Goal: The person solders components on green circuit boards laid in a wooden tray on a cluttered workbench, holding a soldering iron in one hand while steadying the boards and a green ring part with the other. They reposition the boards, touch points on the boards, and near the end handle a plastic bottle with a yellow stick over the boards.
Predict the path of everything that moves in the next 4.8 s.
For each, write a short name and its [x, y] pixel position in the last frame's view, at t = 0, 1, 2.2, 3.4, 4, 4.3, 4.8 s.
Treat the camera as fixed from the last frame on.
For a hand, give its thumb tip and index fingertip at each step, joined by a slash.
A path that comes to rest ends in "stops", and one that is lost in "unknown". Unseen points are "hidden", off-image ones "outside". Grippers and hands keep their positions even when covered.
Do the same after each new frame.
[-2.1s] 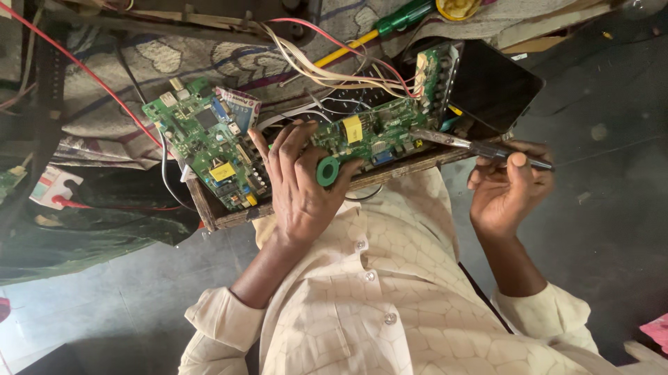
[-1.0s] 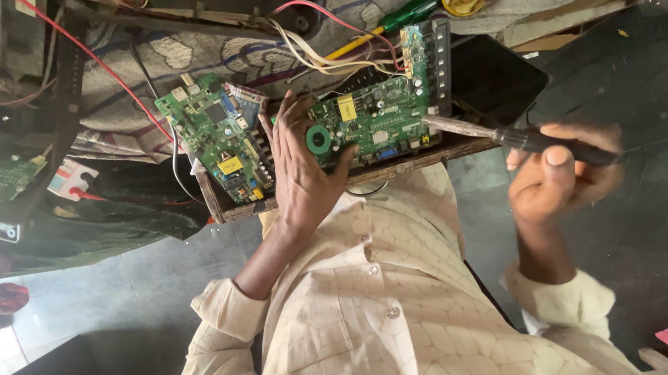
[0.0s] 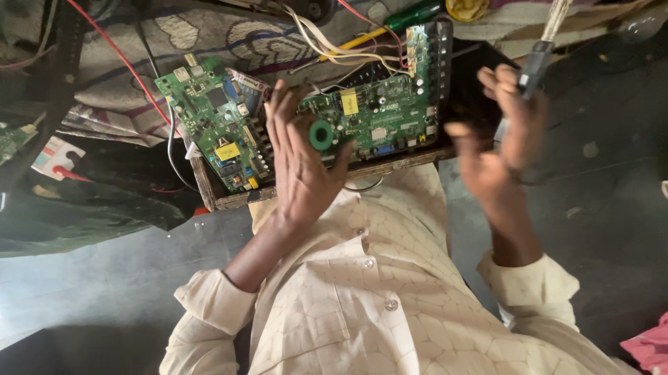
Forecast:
black-handled soldering iron: [536, 63] [233, 152] [200, 153] outside [543, 18] [537, 15] outside
green ring-shaped solder spool: [322, 134] [159, 173] [149, 190] [234, 133] [282, 130] [286, 131] [297, 129]
green circuit board with black bracket: [369, 112] [217, 182] [206, 186] [288, 108] [305, 91] [294, 94] [296, 92]
left hand: [350, 140]/[317, 112] [206, 198]/[142, 155] [180, 212]/[137, 173] [262, 127]/[226, 107] [290, 131]/[280, 105] [286, 138]/[282, 110] [296, 136]/[293, 113]
right hand: [458, 124]/[511, 91] [230, 193]/[256, 185] [220, 194]/[220, 171] [610, 51]/[587, 22] [592, 4]/[556, 21] outside/[552, 25] outside

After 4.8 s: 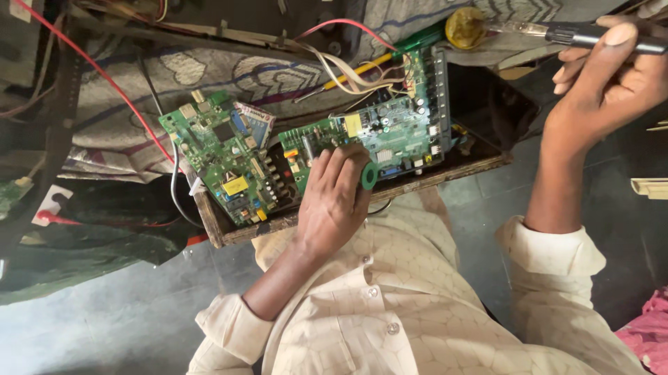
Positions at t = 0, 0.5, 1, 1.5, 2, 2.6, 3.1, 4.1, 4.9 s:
black-handled soldering iron: [569, 34] [564, 112] [479, 143] [459, 146] [458, 143] [470, 126] [470, 129] stops
green circuit board with black bracket: [366, 138] [368, 139] [350, 146] [340, 150] [341, 149] [340, 150] [340, 149] [343, 146] [349, 147]
left hand: [365, 181]/[366, 160] [369, 187]/[374, 163] [356, 194]/[360, 168] [346, 197]/[349, 171] [348, 196]/[350, 171] [348, 196]/[351, 171] [349, 196]/[353, 172] [351, 192]/[355, 167] [356, 192]/[360, 167]
right hand: [621, 36]/[596, 36] [630, 110]/[612, 103] [505, 152]/[507, 129] [479, 155]/[485, 133] [480, 151]/[482, 127] [499, 123]/[501, 109] [500, 128]/[501, 113] [499, 130]/[495, 114] [500, 133]/[500, 117]

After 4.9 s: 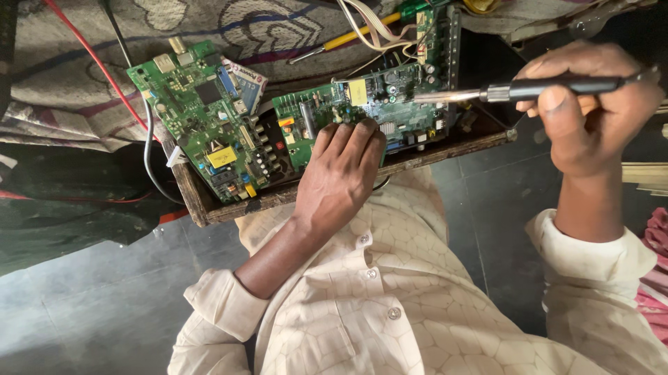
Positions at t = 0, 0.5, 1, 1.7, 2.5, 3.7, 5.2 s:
black-handled soldering iron: [514, 92] [531, 87] [536, 86] [531, 87] [525, 103] [489, 127] [487, 123]
green ring-shaped solder spool: hidden [392, 157] [397, 156] [394, 155] [396, 155] [348, 151] [349, 147]
green circuit board with black bracket: [365, 109] [379, 114] [384, 114] [381, 113] [383, 112] [352, 125] [350, 123]
left hand: [370, 160]/[377, 133] [381, 163]/[389, 137] [384, 162]/[394, 137] [382, 160]/[392, 136] [383, 160]/[394, 137] [366, 197]/[376, 173] [368, 189]/[377, 170]
right hand: [549, 94]/[541, 79] [572, 76]/[557, 73] [579, 77]/[561, 71] [574, 77]/[557, 74] [533, 111]/[546, 90] [546, 121]/[526, 130] [542, 117]/[517, 128]

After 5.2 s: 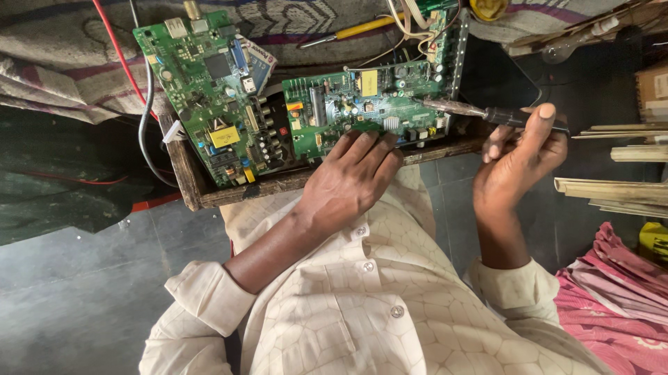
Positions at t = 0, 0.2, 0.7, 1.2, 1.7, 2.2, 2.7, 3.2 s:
green ring-shaped solder spool: [365, 128] [366, 128] [365, 128] [366, 127] [366, 127] [367, 128] [369, 127] [388, 143]
left hand: [381, 172]/[392, 152] [381, 172]/[392, 152] [382, 172]/[392, 153] [382, 172]/[393, 152] [382, 171]/[394, 150] [382, 175]/[393, 154] [382, 174]/[394, 151] [384, 152]/[387, 127]
right hand: [549, 111]/[523, 122] [552, 110]/[524, 122] [550, 111]/[525, 122] [550, 109]/[521, 122] [554, 106]/[529, 115] [556, 110]/[533, 117] [557, 112]/[530, 121] [564, 110]/[535, 120]

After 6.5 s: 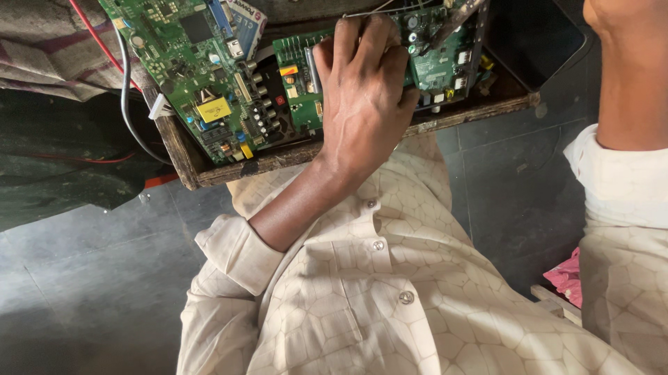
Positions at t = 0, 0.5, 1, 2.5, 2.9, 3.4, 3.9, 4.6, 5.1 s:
black-handled soldering iron: hidden hidden hidden [563, 11] [626, 41] [595, 41] outside outside outside
green ring-shaped solder spool: [408, 73] [409, 70] [412, 67] [414, 67] [404, 59] [408, 18] [385, 56] [327, 65] [382, 96]
green circuit board with black bracket: [391, 68] [395, 66] [402, 62] [401, 57] [406, 51] [422, 59] [468, 48] outside [446, 65]
left hand: [407, 90]/[396, 68] [408, 90]/[397, 66] [409, 88]/[399, 66] [411, 86]/[402, 66] [395, 68]/[393, 44] [403, 34]/outside [393, 62]/[407, 17] [361, 60]/[356, 51] [408, 101]/[399, 102]

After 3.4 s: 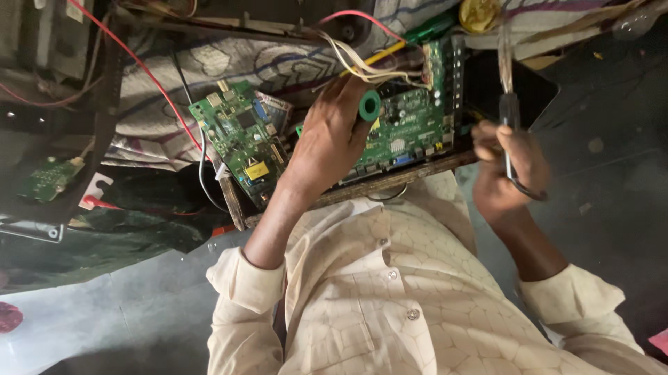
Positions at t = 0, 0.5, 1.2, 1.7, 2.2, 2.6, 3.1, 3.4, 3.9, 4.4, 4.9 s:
black-handled soldering iron: [508, 106] [603, 59] outside outside outside outside [501, 65] [537, 20] [543, 32] [548, 42] [552, 51]
green ring-shaped solder spool: [369, 105] [340, 137] [320, 141] [370, 155] [361, 143] [357, 187] [353, 132] [354, 96] [413, 20] [415, 3] [404, 37]
green circuit board with black bracket: [384, 130] [396, 126] [328, 102] [396, 134] [378, 107] [389, 108] [408, 109] [440, 78] [463, 20] [468, 18] [463, 14]
left hand: [370, 115]/[369, 79] [349, 139]/[346, 115] [342, 135]/[338, 129] [390, 157]/[384, 159] [383, 144]/[375, 134] [381, 186]/[377, 170] [352, 127]/[364, 109] [346, 101]/[371, 71] [384, 35]/outside [388, 5]/outside [390, 10]/[403, 11]
right hand: [486, 142]/[506, 123] [465, 123]/[568, 97] [296, 61]/[205, 10] [379, 93]/[335, 32] [396, 72]/[300, 23] [389, 80]/[390, 10] [441, 125]/[476, 89] [481, 83]/[515, 49] [497, 6]/outside [504, 2]/outside [580, 89]/[581, 74]

